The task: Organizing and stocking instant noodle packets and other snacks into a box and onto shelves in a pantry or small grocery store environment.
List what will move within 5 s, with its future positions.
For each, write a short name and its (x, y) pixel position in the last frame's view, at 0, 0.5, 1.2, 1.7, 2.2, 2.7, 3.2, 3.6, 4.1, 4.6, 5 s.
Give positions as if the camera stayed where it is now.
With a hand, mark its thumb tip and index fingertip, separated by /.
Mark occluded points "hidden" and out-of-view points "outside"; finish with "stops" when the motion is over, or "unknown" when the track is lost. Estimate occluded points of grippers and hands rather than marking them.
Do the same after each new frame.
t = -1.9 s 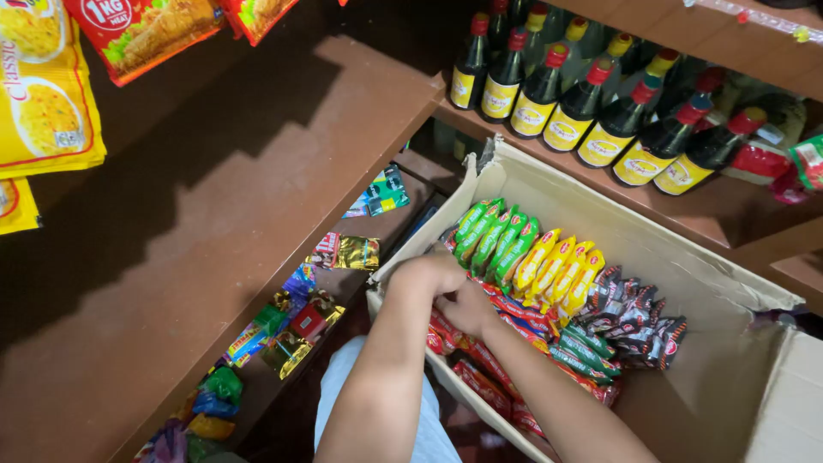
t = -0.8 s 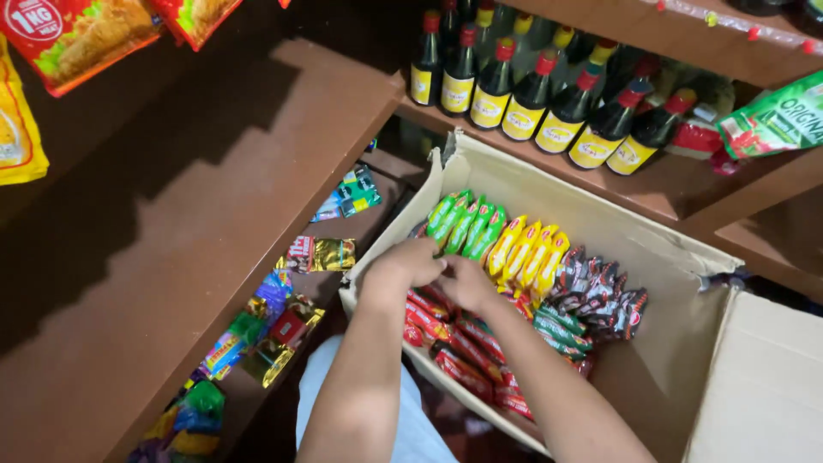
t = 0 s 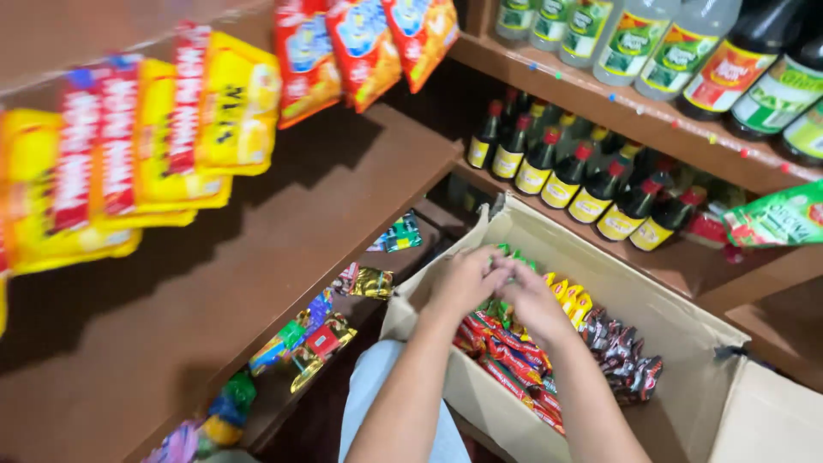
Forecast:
black Nissin ramen packet: hidden hidden outside outside outside outside outside (368, 170) (527, 249) (531, 273) (526, 300)
black Nissin ramen packet: hidden hidden hidden hidden hidden outside hidden (246, 111) (474, 225) (494, 256) (498, 259)
left hand: (501, 279)/(499, 256) (469, 205)/(461, 119) unknown
right hand: (490, 293)/(482, 274) (496, 199)/(435, 104) outside outside outside outside outside (296, 212)/(318, 130) (547, 231)/(527, 217) (535, 265)/(528, 257) (530, 277)/(520, 265)

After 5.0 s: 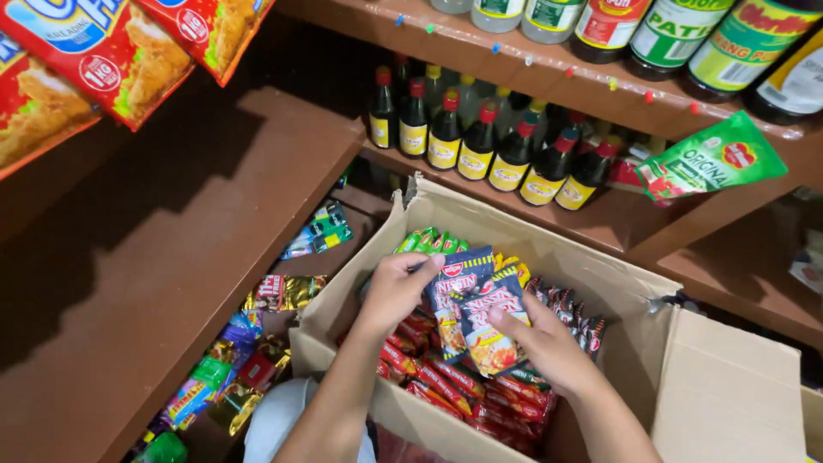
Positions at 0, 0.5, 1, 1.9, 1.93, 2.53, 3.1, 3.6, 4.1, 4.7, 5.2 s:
black Nissin ramen packet: (495, 328) (507, 313) (507, 313) (478, 300) (475, 296) (458, 271) (437, 296) hidden hidden hidden hidden
black Nissin ramen packet: (458, 293) (465, 279) (451, 264) (439, 263) (436, 259) (442, 248) (401, 247) (402, 260) (411, 257) (418, 270) (435, 311)
left hand: (441, 260)/(448, 273) (477, 284)/(479, 265) (445, 268)/(442, 258) (440, 256)/(436, 271) (432, 250)/(431, 265) (441, 244)/(437, 245) (409, 250)/(402, 249) (412, 248)/(403, 250) (415, 248)/(406, 247) (418, 274)/(388, 240) (411, 306)/(415, 297)
right hand: (493, 314)/(482, 294) (514, 296)/(499, 286) (507, 303)/(506, 292) (492, 319)/(492, 304) (494, 318)/(494, 305) (448, 294)/(463, 266) (446, 285)/(442, 283) (436, 328)/(434, 285) (434, 330)/(431, 309) (448, 325)/(445, 321) (444, 298)/(456, 301)

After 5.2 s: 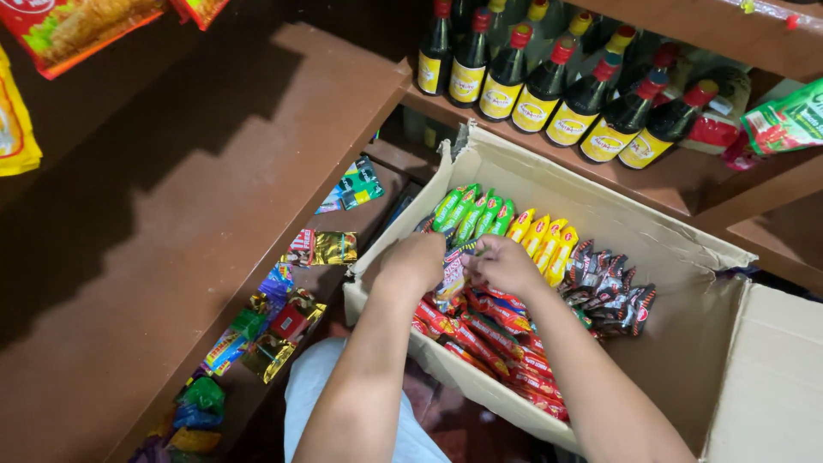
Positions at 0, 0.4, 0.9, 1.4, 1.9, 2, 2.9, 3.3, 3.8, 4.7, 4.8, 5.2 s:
black Nissin ramen packet: (453, 271) (450, 260) (448, 255) (448, 262) (444, 259) (443, 256) (447, 255) (442, 262) (444, 268) (434, 275) (436, 267) (401, 281)
left hand: (430, 264)/(434, 256) (426, 259)/(424, 246) (426, 271)/(427, 262) (446, 266)/(453, 254) (446, 284)/(435, 265) (448, 282)/(440, 267) (455, 277)/(442, 262) (437, 260)/(432, 245) (426, 270)/(433, 255) (440, 271)/(439, 253) (442, 264)/(444, 249) (400, 235)/(399, 221)
right hand: (462, 260)/(474, 264) (467, 271)/(465, 249) (447, 323)/(459, 274) (437, 316)/(458, 252) (429, 328)/(431, 290) (423, 328)/(434, 274) (423, 313)/(449, 252) (429, 314)/(453, 257) (433, 317)/(445, 280) (448, 285)/(452, 278) (445, 279)/(449, 276) (428, 260)/(427, 229)

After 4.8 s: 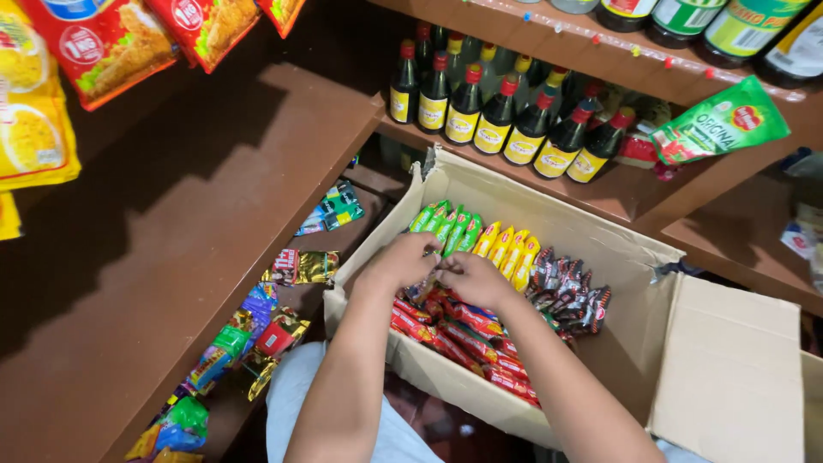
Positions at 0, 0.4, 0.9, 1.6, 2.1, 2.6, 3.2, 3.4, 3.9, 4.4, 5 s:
black Nissin ramen packet: (431, 266) (400, 273) hidden hidden hidden hidden hidden hidden hidden hidden hidden
blue Nissin ramen packet: hidden hidden hidden hidden hidden hidden hidden hidden hidden outside (533, 198)
blue Nissin ramen packet: hidden hidden hidden hidden hidden hidden hidden hidden hidden (191, 41) (478, 207)
blue Nissin ramen packet: hidden hidden hidden hidden hidden hidden hidden hidden hidden outside (480, 155)
blue Nissin ramen packet: hidden hidden hidden hidden hidden hidden hidden hidden hidden outside (482, 136)
left hand: (436, 263)/(437, 250) (398, 230)/(397, 218) outside unknown
right hand: (439, 277)/(443, 275) (423, 252)/(421, 226) (137, 300)/(89, 195) unknown

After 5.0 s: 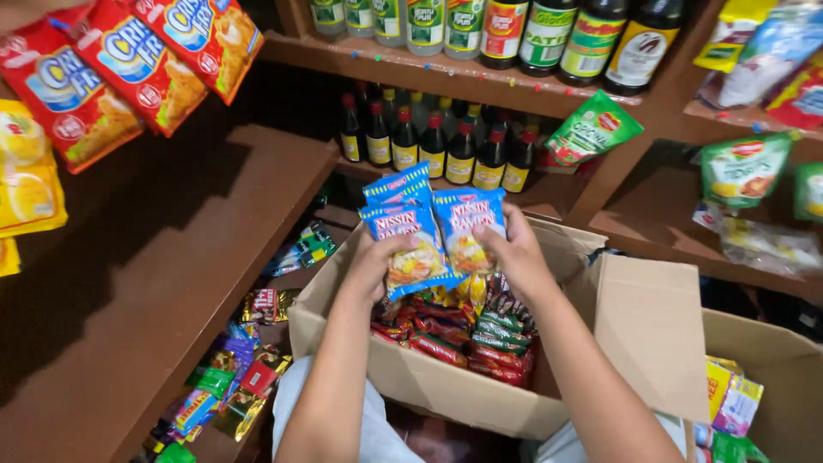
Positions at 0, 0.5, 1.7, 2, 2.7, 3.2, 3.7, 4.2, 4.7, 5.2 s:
blue Nissin ramen packet: (469, 231) (466, 259) (426, 315) (412, 303) (413, 311) (399, 305) (393, 303) (383, 308) stops
blue Nissin ramen packet: (408, 248) (412, 264) (387, 248) (386, 251) (386, 259) (386, 256) (387, 250) (399, 261) (443, 270) (425, 329)
blue Nissin ramen packet: (400, 201) (407, 225) (378, 220) (378, 223) (380, 229) (380, 228) (379, 224) (390, 227) (404, 251) (394, 249)
blue Nissin ramen packet: (399, 184) (406, 210) (375, 207) (376, 212) (379, 217) (379, 216) (377, 211) (388, 215) (408, 220) (391, 215)
left hand: (414, 241)/(411, 216) (423, 255)/(412, 234) (394, 248)/(362, 223) (394, 253)/(363, 227) (391, 259)/(364, 229) (390, 258)/(363, 228) (393, 254)/(360, 222) (408, 257)/(377, 235) (420, 264)/(414, 235) (405, 253)/(380, 234)
right hand: (478, 226)/(483, 206) (478, 248)/(470, 248) (442, 316)/(432, 305) (430, 302)/(431, 298) (428, 310)/(422, 299) (413, 307)/(419, 311) (404, 329)/(396, 299) (409, 288)/(414, 248) (440, 267)/(438, 248) (434, 348)/(435, 318)

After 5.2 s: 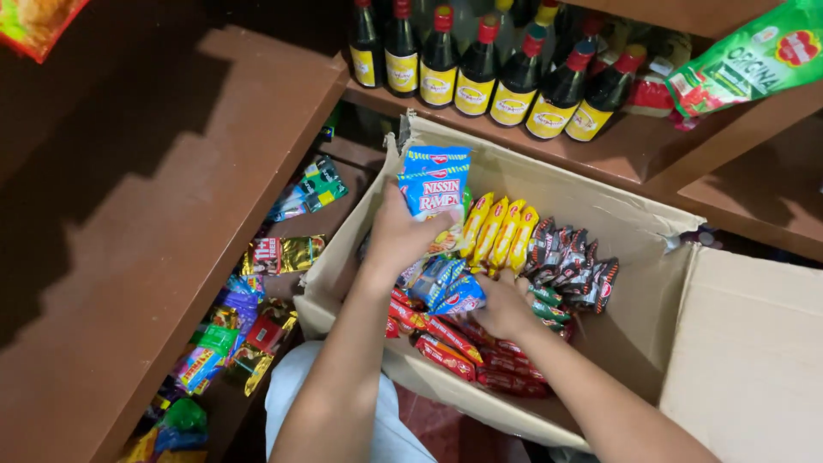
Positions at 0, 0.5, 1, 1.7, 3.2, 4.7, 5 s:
blue Nissin ramen packet: (459, 292) (450, 276) (435, 270) hidden (441, 271) stops
blue Nissin ramen packet: (437, 206) (435, 205) (446, 194) (473, 232) (454, 278) (459, 265) (459, 265)
blue Nissin ramen packet: (437, 159) (434, 158) (444, 145) (469, 183) (443, 227) (471, 279) (467, 281)
left hand: (454, 214)/(418, 184) (451, 211)/(419, 186) (461, 202)/(422, 177) (480, 219)/(465, 196) (434, 251)/(438, 212) (462, 295)/(450, 274) (437, 284)/(438, 276)
right hand: (470, 317)/(472, 280) (459, 311)/(466, 299) (453, 303)/(451, 251) (478, 241)/(480, 216) (468, 286)/(470, 270) (466, 289)/(473, 286) (464, 279)/(462, 286)

